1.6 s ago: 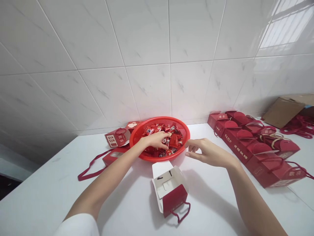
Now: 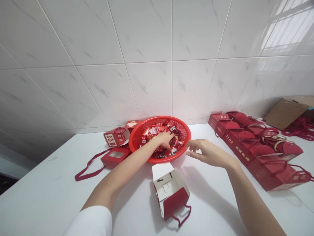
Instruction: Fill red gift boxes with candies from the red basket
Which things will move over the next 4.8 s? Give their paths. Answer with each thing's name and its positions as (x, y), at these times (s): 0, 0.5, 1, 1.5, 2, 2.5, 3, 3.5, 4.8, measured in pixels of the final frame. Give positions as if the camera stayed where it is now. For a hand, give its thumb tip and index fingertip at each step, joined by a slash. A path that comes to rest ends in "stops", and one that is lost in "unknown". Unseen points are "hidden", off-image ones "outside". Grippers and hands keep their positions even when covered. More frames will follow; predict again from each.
bunch of red wrapped candies: hidden hidden hidden hidden hidden hidden (164, 130) (166, 128) (168, 123)
left hand: (169, 151)/(175, 137) (174, 156)/(176, 143) (174, 158)/(176, 144) (173, 154)/(176, 143) (169, 144)/(174, 142) (166, 136)/(172, 132) (168, 127)/(170, 126) (165, 122)/(171, 121) (168, 125)/(168, 114)
right hand: (187, 151)/(188, 154) (181, 154)/(179, 150) (182, 156)/(178, 151) (181, 156)/(178, 152) (182, 156)/(178, 151) (182, 155)/(178, 150) (170, 131)/(172, 125) (169, 129)/(172, 126) (173, 127)/(176, 124)

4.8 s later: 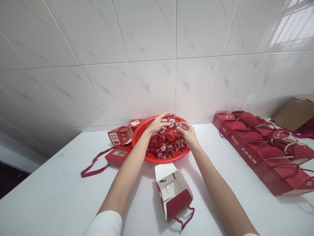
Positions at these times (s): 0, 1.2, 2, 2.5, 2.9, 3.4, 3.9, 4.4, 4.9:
bunch of red wrapped candies: (172, 123) (180, 127) (184, 125) stops
left hand: (172, 124)/(172, 114) (179, 128)/(173, 132) (169, 134)/(170, 132) (176, 139)/(182, 141) (176, 148)/(179, 147) (172, 140)/(169, 140) (171, 126)/(168, 129) (179, 133)/(177, 136) (173, 152)/(179, 138)
right hand: (176, 126)/(179, 124) (177, 124)/(181, 122) (182, 122)/(186, 122) stops

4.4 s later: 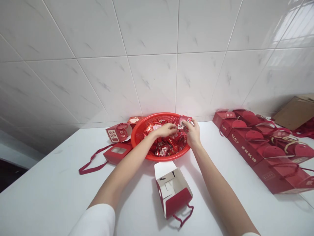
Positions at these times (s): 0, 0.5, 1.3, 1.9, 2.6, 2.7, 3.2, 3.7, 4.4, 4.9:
left hand: (179, 131)/(177, 134) (172, 150)/(179, 136) (173, 153)/(177, 147) (172, 132)/(167, 134) (172, 139)/(174, 140) (171, 142)/(174, 141) (168, 142)/(173, 136) (168, 141)/(171, 133) (167, 126)/(170, 122) (166, 142)/(172, 140)

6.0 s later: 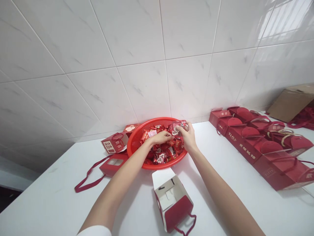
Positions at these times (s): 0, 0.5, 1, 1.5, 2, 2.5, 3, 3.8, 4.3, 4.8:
red gift box with cord handles and round label: (173, 203) (173, 203) (173, 203) (173, 203) (173, 203) (174, 205) (175, 216) (173, 196) (176, 197) (177, 197)
bunch of red wrapped candies: (179, 128) (178, 128) (178, 129) (175, 130) (174, 133) (164, 160) (169, 174) (168, 202) (174, 206) hidden
small pink and red wrapped candy: hidden (168, 131) (162, 129) (154, 140) (154, 167) (168, 197) (165, 212) hidden hidden hidden
left hand: (178, 139)/(168, 141) (175, 131)/(172, 136) (167, 132)/(170, 123) (160, 141)/(162, 136) (161, 174)/(165, 173) (157, 190)/(157, 186) (156, 200)/(165, 189) (157, 187)/(161, 183) (171, 219)/(176, 206) (171, 195)/(171, 185)
right hand: (177, 125)/(181, 123) (176, 125)/(181, 123) (175, 126)/(181, 123) (170, 132)/(175, 125) (168, 134)/(173, 127) (159, 177)/(158, 160) (171, 183)/(162, 174) (181, 187)/(174, 179) (190, 200)/(185, 181) (185, 192)/(183, 177)

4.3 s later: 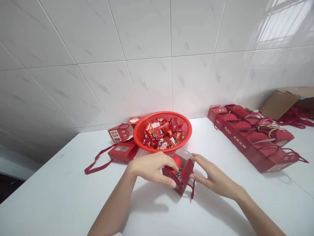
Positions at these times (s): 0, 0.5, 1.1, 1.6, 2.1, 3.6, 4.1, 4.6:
red gift box with cord handles and round label: (179, 173) (180, 175) (181, 175) (179, 178) (182, 182) outside outside (306, 149)
left hand: (176, 185)/(179, 178) (175, 171)/(174, 164) (176, 172)/(178, 173) (176, 178)/(175, 172) (175, 163)/(180, 152) (171, 156)/(174, 142) (169, 157)/(174, 144) (170, 158)/(175, 148)
right hand: (191, 174)/(186, 161) (186, 169)/(184, 159) (193, 163)/(191, 163) (190, 175)/(196, 180) (212, 164)/(206, 156) outside (312, 126)/(313, 125) (283, 119)/(282, 120)

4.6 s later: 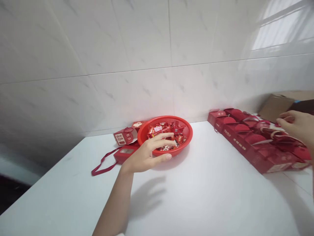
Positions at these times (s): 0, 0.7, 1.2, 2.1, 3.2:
red gift box with cord handles and square label: (126, 136) (127, 135) (119, 126) (180, 177) (177, 179)
left hand: (172, 156)/(177, 147) (133, 132)/(130, 125) (108, 116)/(107, 119) (179, 157)/(181, 159) (167, 180)/(172, 154)
right hand: (276, 120)/(276, 121) (191, 165)/(188, 167) (187, 176)/(182, 179) (191, 170)/(187, 154) (192, 163)/(190, 164)

